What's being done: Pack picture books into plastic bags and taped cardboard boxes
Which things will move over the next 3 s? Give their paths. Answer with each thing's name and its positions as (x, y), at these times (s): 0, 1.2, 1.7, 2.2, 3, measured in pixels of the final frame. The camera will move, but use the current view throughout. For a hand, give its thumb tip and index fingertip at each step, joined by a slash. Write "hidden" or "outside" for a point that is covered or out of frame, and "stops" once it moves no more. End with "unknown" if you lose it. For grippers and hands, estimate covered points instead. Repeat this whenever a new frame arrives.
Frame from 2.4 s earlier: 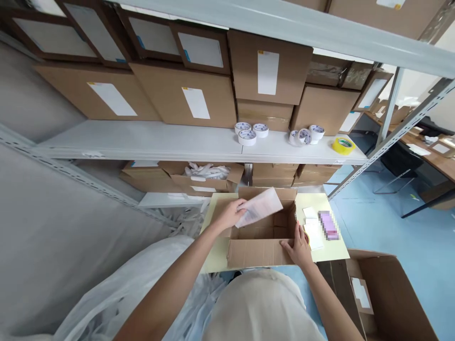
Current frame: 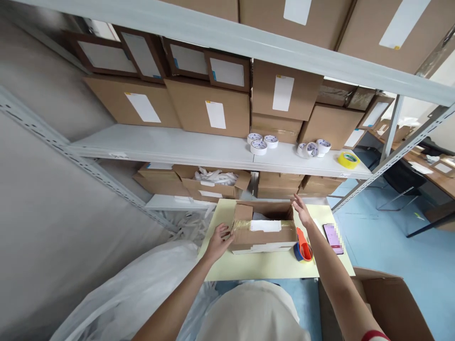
brown cardboard box with white label: (263, 228) (265, 224) (262, 238) (259, 241) (266, 238)
blue and orange tape dispenser: (303, 248) (311, 225) (291, 229) (260, 233) (278, 231)
left hand: (233, 234)/(226, 224) (262, 247)/(261, 220) (260, 254)/(260, 231) (253, 225)/(249, 225) (235, 231)/(232, 221)
right hand: (292, 202)/(291, 196) (316, 235)/(314, 237) unknown

